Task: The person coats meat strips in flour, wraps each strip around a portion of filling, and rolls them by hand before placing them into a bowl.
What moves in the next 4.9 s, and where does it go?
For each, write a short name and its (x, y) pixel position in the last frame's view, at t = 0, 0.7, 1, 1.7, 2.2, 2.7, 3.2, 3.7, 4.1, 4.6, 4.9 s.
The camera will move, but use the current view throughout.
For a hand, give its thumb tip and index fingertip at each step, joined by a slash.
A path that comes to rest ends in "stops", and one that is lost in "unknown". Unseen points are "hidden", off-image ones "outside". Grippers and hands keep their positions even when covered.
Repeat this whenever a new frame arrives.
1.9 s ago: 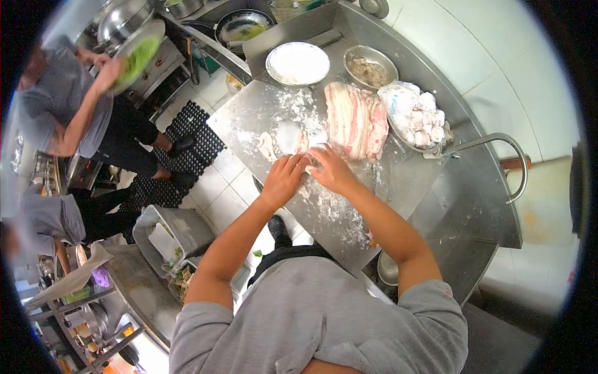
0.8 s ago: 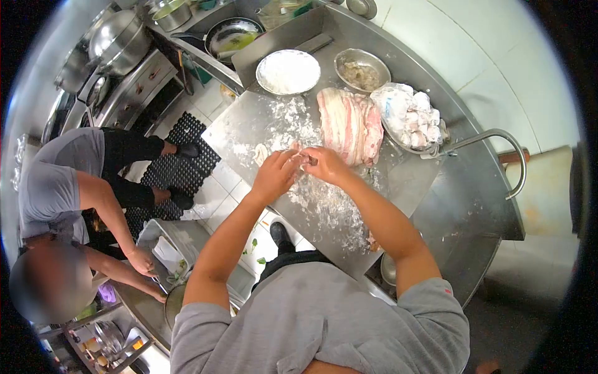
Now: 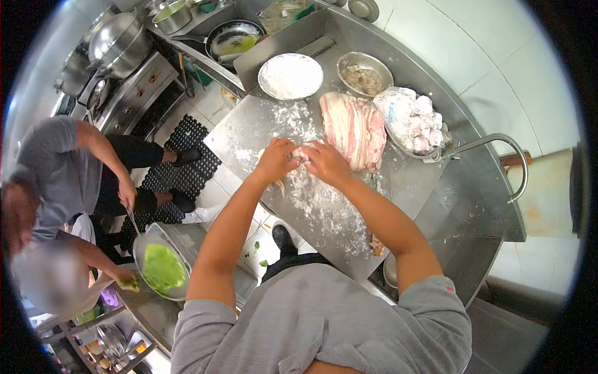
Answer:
rolled meat strip with filling: (301, 154) (299, 143) (291, 139) (291, 147) (293, 148) (286, 111) (300, 89) (300, 89) (293, 86) (292, 85) (287, 89)
left hand: (295, 162)/(297, 146) (293, 149)/(294, 133) (284, 139)/(283, 127) (268, 137)/(288, 131) (274, 141)/(291, 135) (290, 102)/(286, 98) (261, 94)/(255, 77) (253, 144)/(253, 123) (253, 141)/(250, 122) (254, 140)/(253, 126) (255, 140)/(254, 127)
right hand: (308, 167)/(303, 149) (306, 153)/(297, 137) (301, 146)/(295, 132) (310, 139)/(307, 127) (299, 160)/(297, 139) (336, 126)/(330, 114) (321, 95)/(322, 82) (296, 74)/(294, 70) (287, 90)/(285, 80) (285, 89)/(284, 76) (287, 95)/(285, 81)

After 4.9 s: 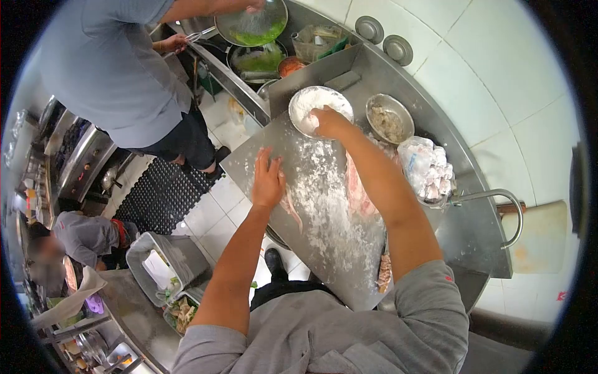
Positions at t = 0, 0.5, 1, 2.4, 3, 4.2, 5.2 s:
left hand: (279, 173)/(279, 159) (281, 173)/(283, 162) (282, 172)/(282, 163) (286, 174)/(283, 165) (285, 174)/(283, 165) (287, 175)/(284, 167) (363, 203)/(364, 191)
right hand: (314, 130)/(314, 114) (315, 132)/(312, 111) (313, 126)/(311, 113) (389, 194)/(392, 182) (374, 178)/(386, 172) (376, 170)/(383, 169) (381, 172)/(374, 168)

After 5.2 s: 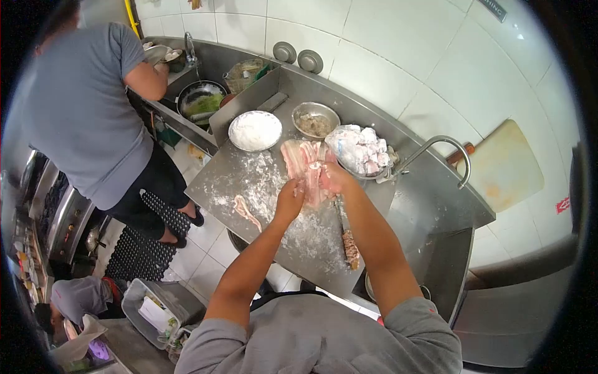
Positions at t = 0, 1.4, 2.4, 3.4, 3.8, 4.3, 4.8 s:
pink meat strip: (314, 181) (313, 190) (307, 183) (285, 219) (286, 223) (286, 227) (284, 229)
left hand: (303, 190)/(302, 180) (309, 181)/(307, 177) (311, 170)/(312, 171) (276, 194)/(276, 187) (274, 201)/(274, 197) (269, 204)/(270, 199) (270, 209)/(272, 202)
right hand: (313, 162)/(308, 161) (331, 181)/(322, 178) (309, 196)/(308, 183) (297, 231)/(295, 230) (297, 233)/(295, 229) (298, 240)/(298, 233) (298, 240)/(298, 232)

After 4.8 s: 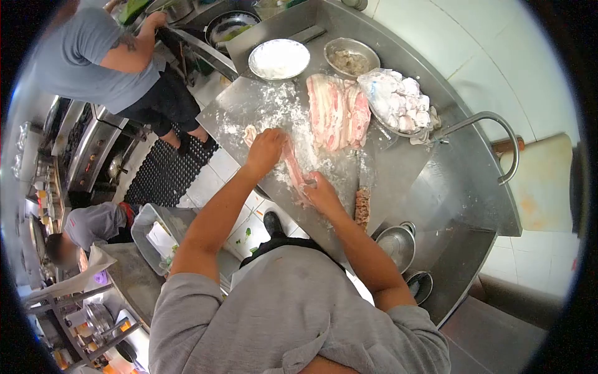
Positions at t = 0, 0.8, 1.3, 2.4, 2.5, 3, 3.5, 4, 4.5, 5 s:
pale fatty meat strip: hidden hidden hidden hidden hidden (322, 110) (315, 88) (327, 92) (287, 122) (149, 180)
left hand: (280, 145)/(285, 138) (301, 121)/(303, 114) (278, 118)/(278, 111) (241, 119)/(241, 114) (241, 119)/(241, 114) (241, 119)/(241, 114) (249, 118)/(247, 110) (312, 119)/(318, 118) (269, 128)/(266, 128) (147, 174)/(145, 171)
right hand: (304, 186)/(308, 176) (319, 109)/(324, 101) (316, 97)/(325, 92) (308, 82)/(319, 84) (311, 83)/(321, 85) (305, 84)/(312, 83) (324, 57)/(323, 58) (365, 56)/(363, 53) (298, 102)/(292, 93) (266, 70)/(268, 67)

